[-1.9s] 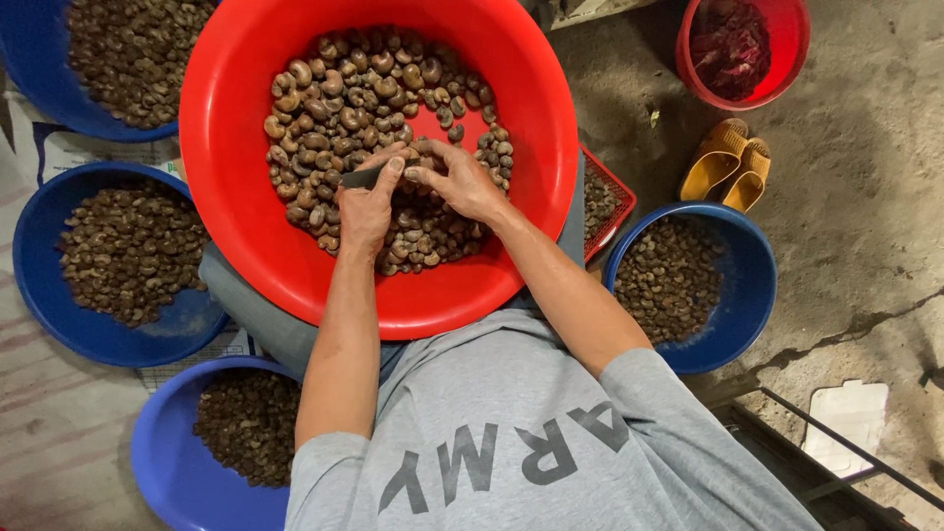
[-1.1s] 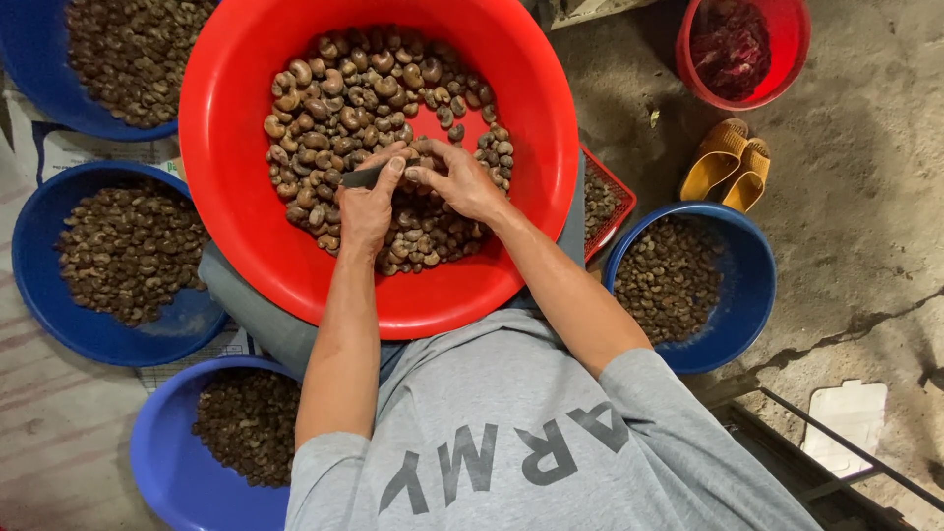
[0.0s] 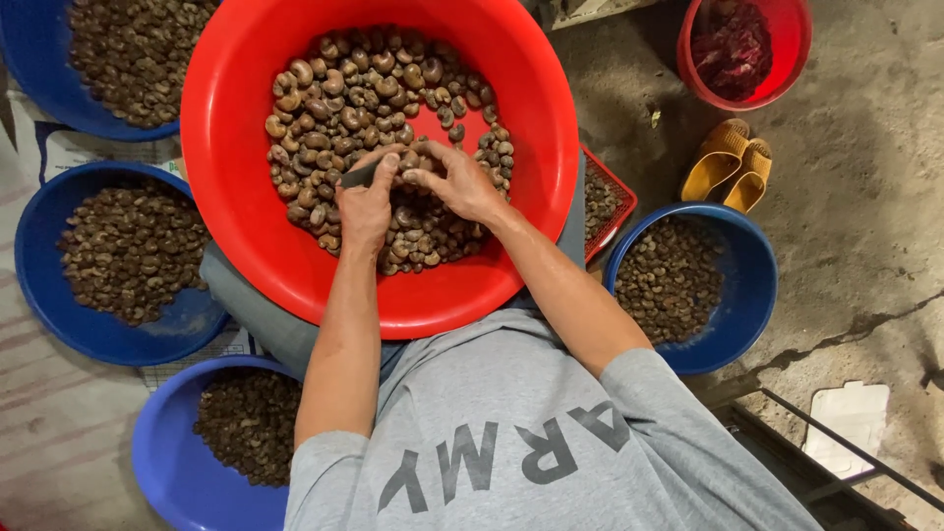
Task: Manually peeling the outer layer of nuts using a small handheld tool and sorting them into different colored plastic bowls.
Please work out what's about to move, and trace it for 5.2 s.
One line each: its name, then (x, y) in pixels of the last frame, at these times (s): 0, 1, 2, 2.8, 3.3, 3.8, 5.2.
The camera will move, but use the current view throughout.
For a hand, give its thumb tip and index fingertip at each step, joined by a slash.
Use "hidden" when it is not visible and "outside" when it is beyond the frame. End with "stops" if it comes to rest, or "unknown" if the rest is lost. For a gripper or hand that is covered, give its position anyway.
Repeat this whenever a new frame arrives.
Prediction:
small dark peeling knife: (361, 176) (365, 177) (365, 177) (360, 177) (359, 177) (358, 178) (336, 172)
left hand: (393, 155)/(399, 145) (398, 159)/(402, 149) (400, 163)/(407, 152) (390, 161)/(398, 150) (391, 158)/(400, 149) (390, 159)/(398, 148) (366, 150)/(371, 141)
right hand: (417, 170)/(413, 147) (418, 171)/(419, 143) (429, 155)/(413, 152) (420, 154)/(415, 153) (420, 153)/(418, 152) (422, 152)/(419, 151) (522, 141)/(517, 124)

